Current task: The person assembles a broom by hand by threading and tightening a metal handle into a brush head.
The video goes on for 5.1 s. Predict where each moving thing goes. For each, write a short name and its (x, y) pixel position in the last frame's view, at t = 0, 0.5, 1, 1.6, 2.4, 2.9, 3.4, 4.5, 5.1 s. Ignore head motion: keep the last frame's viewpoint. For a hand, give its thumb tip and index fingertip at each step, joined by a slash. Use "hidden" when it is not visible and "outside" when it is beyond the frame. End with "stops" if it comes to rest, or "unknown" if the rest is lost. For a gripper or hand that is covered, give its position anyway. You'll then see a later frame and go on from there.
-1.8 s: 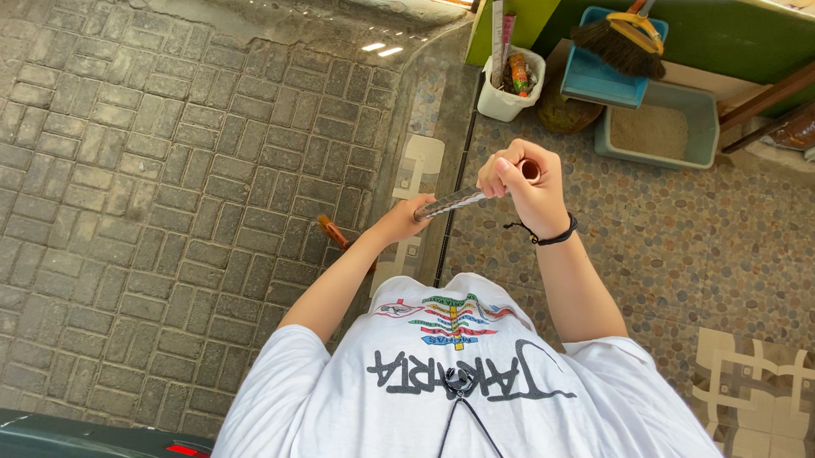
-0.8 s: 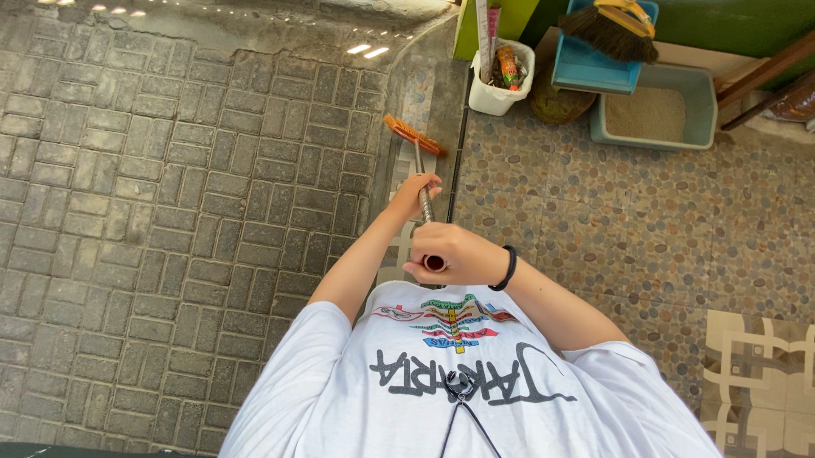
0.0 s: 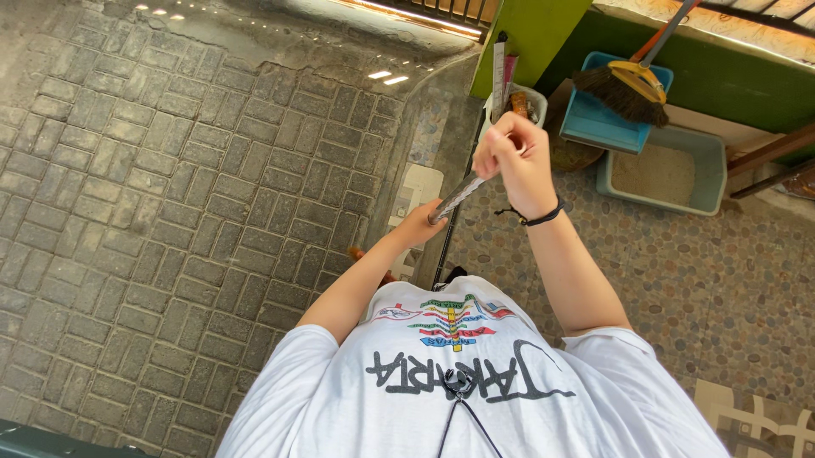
orange broom with metal handle: (439, 212) (443, 215) (450, 189) (470, 211) (436, 192) (459, 172) (460, 175) (400, 149) (405, 147)
left hand: (445, 221)/(445, 211) (455, 222)/(460, 213) (459, 191)/(457, 181) (475, 221)/(473, 214) (442, 189)/(438, 180) (464, 179)/(456, 178) (462, 185)/(463, 170) (418, 149)/(412, 145) (427, 168)/(428, 150)
right hand: (490, 133)/(496, 150) (460, 224)/(476, 230) (454, 239)/(473, 234) (533, 120)/(542, 144) (436, 250)/(454, 241) (498, 174)/(511, 168) (501, 110)/(515, 128) (394, 186)/(411, 181) (436, 24)/(434, 65)

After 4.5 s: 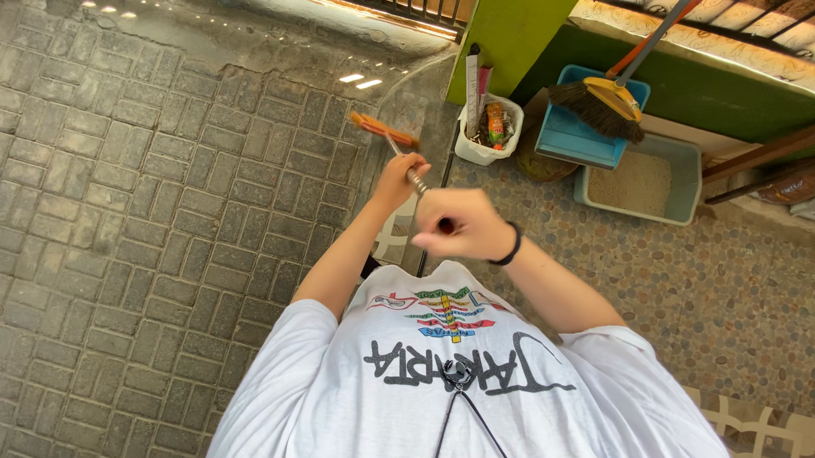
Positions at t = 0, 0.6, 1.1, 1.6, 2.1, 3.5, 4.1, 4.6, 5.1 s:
orange broom with metal handle: (415, 181) (423, 184) (386, 172) (360, 162) (374, 161) (349, 140) (340, 134) (329, 141) (323, 106)
left hand: (428, 169)/(422, 165) (440, 192)/(440, 173) (403, 174)/(407, 161) (388, 159)/(377, 156) (413, 176)/(403, 178) (386, 143)/(378, 140) (372, 149)/(375, 141) (364, 153)/(366, 135) (366, 127)/(364, 107)
right hand: (419, 242)/(438, 236) (473, 79)/(467, 119) (376, 189)/(391, 205) (334, 217)/(355, 219) (394, 74)/(391, 92) (318, 186)/(332, 178) (357, 6)/(366, 48) (298, 150)/(318, 157) (319, 71)/(335, 93)

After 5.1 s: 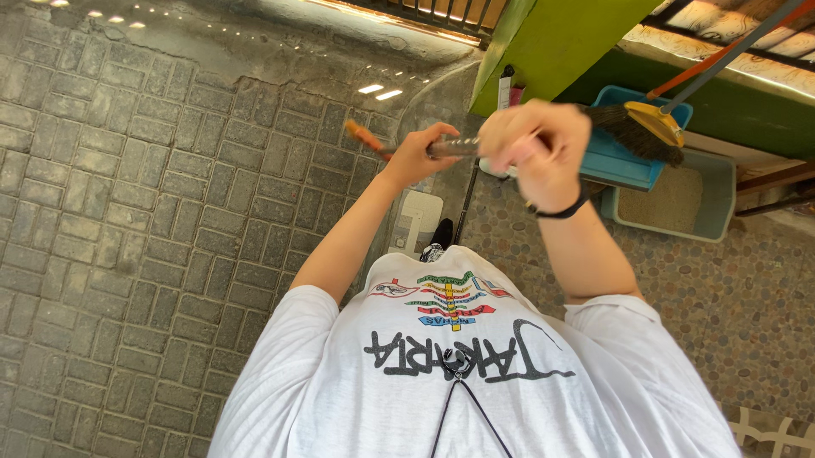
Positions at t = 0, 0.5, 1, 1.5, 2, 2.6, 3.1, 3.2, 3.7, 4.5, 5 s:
orange broom with metal handle: (441, 149) (451, 170) (440, 162) (444, 134) (450, 151) (431, 157) (465, 129) (472, 134) (471, 151) (434, 150) (469, 160)
left hand: (454, 159)/(453, 138) (461, 180)/(464, 174) (451, 170)/(450, 161) (453, 138)/(441, 136) (461, 157)/(439, 167) (444, 152)/(432, 151) (474, 133)/(463, 137) (483, 141)/(470, 146) (479, 160)/(469, 158) (450, 144)/(438, 142) (480, 168)/(478, 155)
right hand: (514, 144)/(508, 157) (531, 62)/(527, 102) (453, 176)/(473, 182) (488, 132)/(484, 138) (545, 32)/(536, 70) (436, 187)/(449, 203) (651, 69)/(559, 108) (689, 36)/(587, 83) (603, 75)/(536, 134) (465, 202)/(460, 222) (671, 52)/(577, 100)

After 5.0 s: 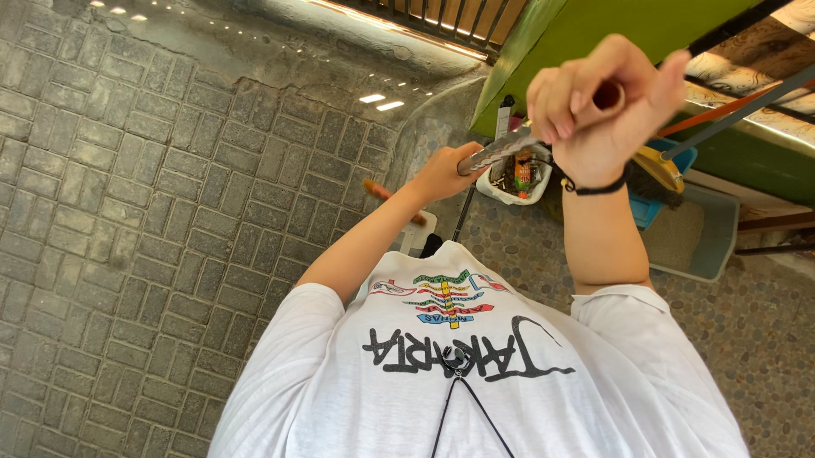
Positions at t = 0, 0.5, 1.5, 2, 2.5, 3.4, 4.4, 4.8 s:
orange broom with metal handle: (472, 163) (435, 152) (469, 143) (458, 141) (429, 143) (348, 218) (305, 247) (273, 295)
left hand: (484, 169)/(483, 155) (448, 155)/(454, 136) (479, 151)/(477, 131) (467, 146)/(474, 121) (445, 136)/(438, 119) (357, 222)/(354, 212) (343, 224)/(332, 212) (297, 285)/(288, 282)
right hand: (689, 68)/(586, 112) (500, 134)/(467, 180) (727, 18)/(595, 83) (573, 104)/(509, 164) (437, 219)/(445, 233) (380, 189)/(391, 196) (319, 304)/(342, 292) (280, 264)/(289, 266)

